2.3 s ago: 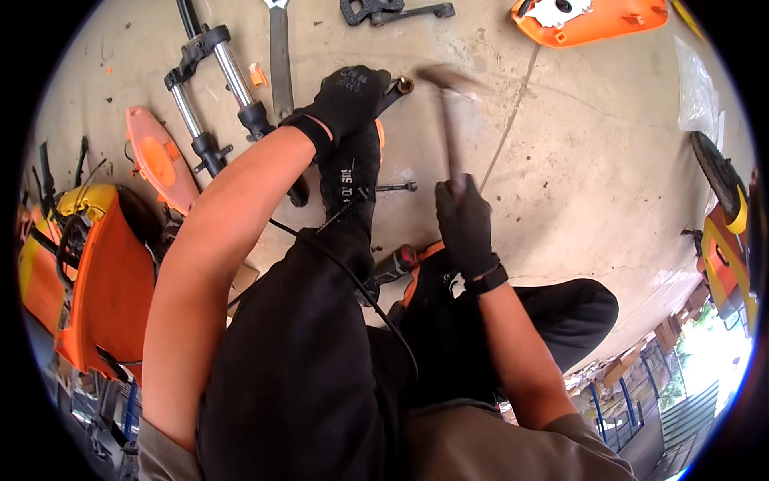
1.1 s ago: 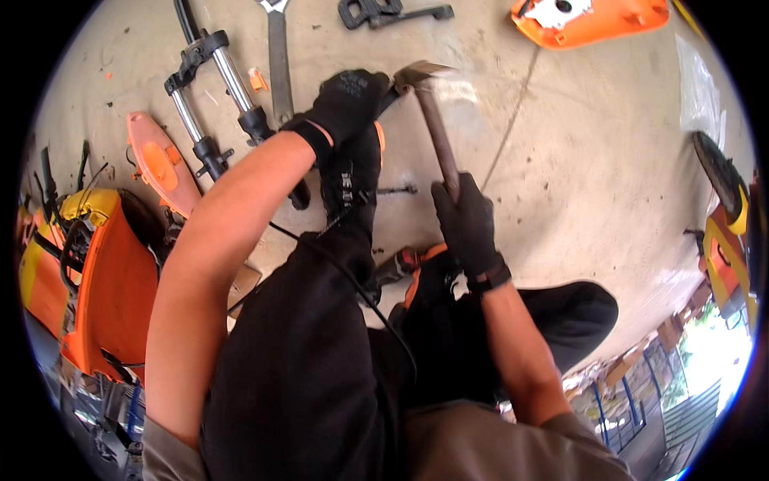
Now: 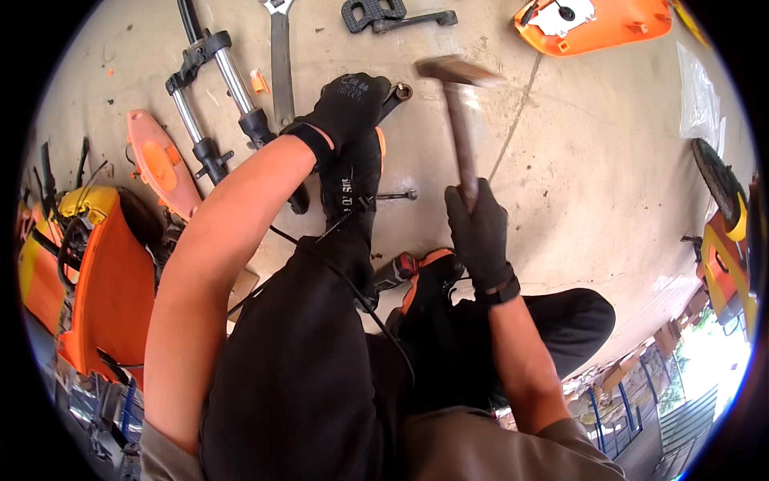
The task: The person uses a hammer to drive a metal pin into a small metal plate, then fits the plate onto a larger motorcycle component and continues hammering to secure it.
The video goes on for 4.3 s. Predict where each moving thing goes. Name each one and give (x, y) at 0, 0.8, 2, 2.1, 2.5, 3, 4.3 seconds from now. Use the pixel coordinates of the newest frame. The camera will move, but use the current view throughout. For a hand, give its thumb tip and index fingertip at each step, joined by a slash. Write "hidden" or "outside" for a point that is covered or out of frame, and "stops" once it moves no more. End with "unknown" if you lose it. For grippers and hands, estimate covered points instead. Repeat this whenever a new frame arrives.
wooden-handled hammer: (459, 123) (533, 128) (505, 116) (477, 127) (478, 134) (460, 131) (441, 132)

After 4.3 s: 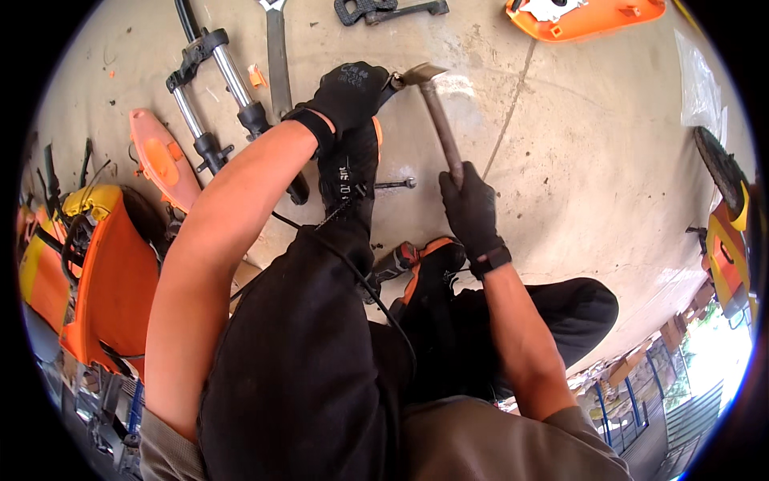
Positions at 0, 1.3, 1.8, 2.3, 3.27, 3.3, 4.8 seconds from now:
wooden-handled hammer: (439, 120) (429, 119) (481, 110) (438, 121) (442, 122) (439, 120) (491, 76)
small metal plate with brass pin: (390, 81) hidden (392, 78) (395, 80) (397, 81) (399, 81) (425, 92)
left hand: (375, 90)/(376, 86) (381, 88)/(381, 83) (375, 101)/(376, 94) (378, 91)/(381, 85) (379, 92)/(381, 87) (380, 90)/(382, 85) (409, 107)/(415, 94)
right hand: (446, 179)/(457, 189) (434, 174)/(445, 185) (452, 175)/(459, 188) (437, 174)/(449, 184) (446, 174)/(456, 183) (444, 174)/(454, 182) (449, 112)/(446, 100)

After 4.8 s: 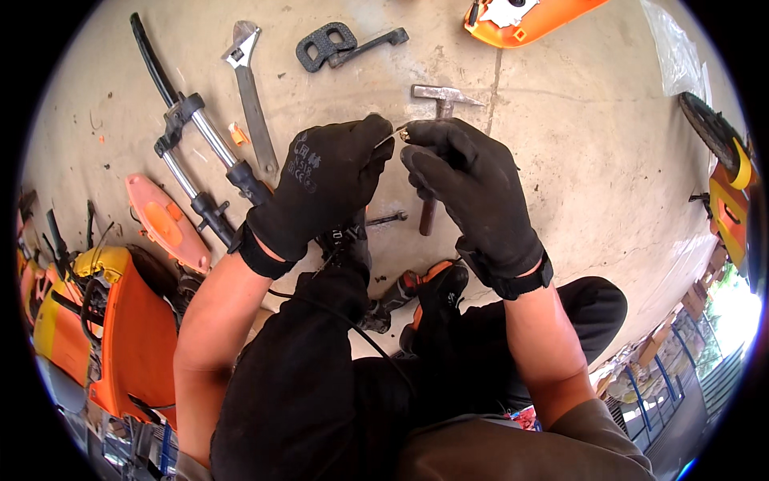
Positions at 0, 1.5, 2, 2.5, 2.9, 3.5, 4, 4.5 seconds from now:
small metal plate with brass pin: (389, 136) (382, 139) (384, 149) (387, 150) (390, 142) (393, 150) (391, 152) (355, 135)
left hand: (378, 152)/(381, 139) (396, 163)/(395, 151) (391, 163)/(400, 186) (396, 166)/(395, 188) (391, 161)/(396, 152) (371, 167)/(397, 131) (377, 172)/(400, 142) (361, 150)/(358, 149)
right hand: (412, 155)/(410, 141) (419, 164)/(418, 152) (418, 160)/(415, 129) (416, 157)/(424, 142) (412, 153)/(420, 141) (415, 163)/(426, 172) (427, 162)/(416, 174) (390, 148)/(397, 135)

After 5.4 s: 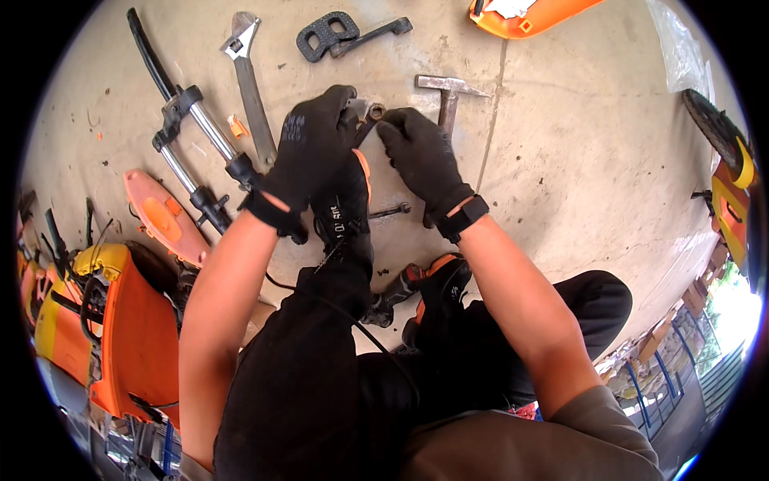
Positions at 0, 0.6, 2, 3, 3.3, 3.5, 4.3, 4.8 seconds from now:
wooden-handled hammer: (447, 120) (441, 133) (406, 140) (417, 125) (406, 136) (424, 120) (422, 134) (415, 142)
small metal plate with brass pin: (357, 109) (359, 90) (364, 104) (365, 98) (368, 98) (366, 95) (368, 105) (368, 109)
left hand: (352, 114)/(352, 95) (365, 95)/(366, 80) (357, 85)/(361, 102) (360, 78)/(366, 92) (365, 77)/(370, 91) (365, 78)/(369, 89) (361, 105)/(367, 91) (362, 110)/(360, 105)
right hand: (384, 128)/(389, 127) (429, 178)/(446, 166) (430, 180)/(431, 191) (435, 178)/(430, 193) (426, 180)/(425, 195) (437, 177)/(429, 195) (437, 189)/(433, 207) (428, 190)/(426, 205)

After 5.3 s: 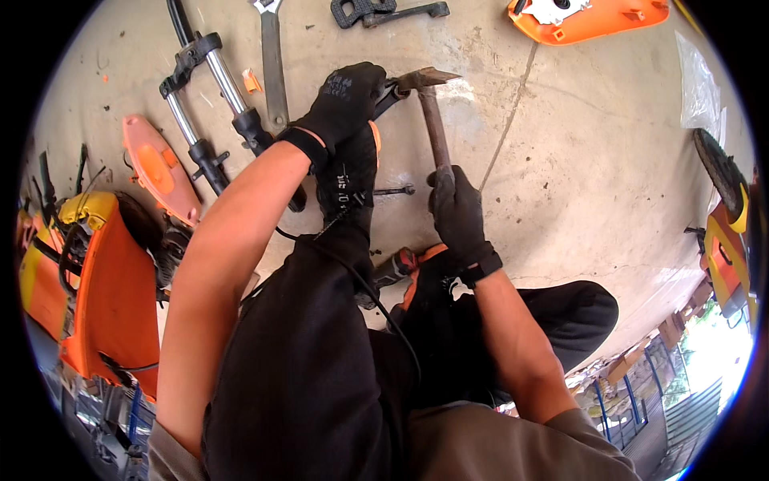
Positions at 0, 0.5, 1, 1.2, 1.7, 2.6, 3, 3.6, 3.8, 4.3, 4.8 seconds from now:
wooden-handled hammer: (434, 124) (483, 103) (510, 122) (451, 126) (478, 125) (447, 131) (438, 129) (484, 119) (437, 134) (465, 130) (502, 126)
left hand: (379, 88)/(378, 83) (379, 87)/(377, 83) (378, 92)/(376, 87) (385, 87)/(379, 82) (382, 94)/(378, 91) (395, 95)/(383, 92) (398, 96)/(383, 92) (390, 94)/(383, 90) (394, 98)/(386, 96) (391, 98)/(386, 95) (386, 99)/(382, 100)
right hand: (438, 170)/(433, 178) (476, 166)/(460, 177) (467, 186)/(455, 186) (454, 179)/(449, 184) (462, 195)/(454, 200) (447, 185)/(449, 188) (446, 183)/(449, 189) (475, 188)/(462, 196) (446, 181)/(448, 186) (466, 176)/(462, 184) (478, 199)/(468, 201)

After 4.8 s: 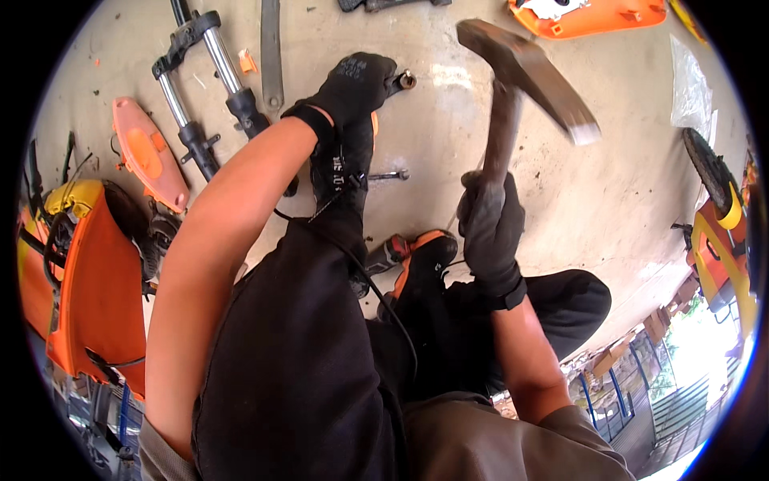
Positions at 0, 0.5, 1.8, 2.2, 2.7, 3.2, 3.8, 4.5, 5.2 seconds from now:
wooden-handled hammer: (506, 111) (442, 117) (526, 112) (508, 124) (441, 115) (476, 114) (482, 122) (466, 126) (466, 126)
small metal plate with brass pin: (398, 78) (402, 78) (403, 81) (404, 82) (404, 74) (402, 79) (415, 61) (444, 92) (450, 104)
left hand: (385, 82)/(381, 82) (395, 81)/(389, 80) (391, 82)/(389, 81) (390, 83)/(391, 82) (397, 80)/(393, 78) (391, 80)/(390, 79) (405, 73)/(396, 70) (442, 100)/(455, 94) (426, 138)/(446, 101)
right hand: (481, 181)/(470, 184) (459, 164)/(459, 170) (494, 171)/(476, 182) (480, 181)/(465, 184) (452, 166)/(454, 181) (469, 170)/(462, 180) (464, 166)/(463, 180) (487, 145)/(484, 142) (488, 120)/(482, 83)

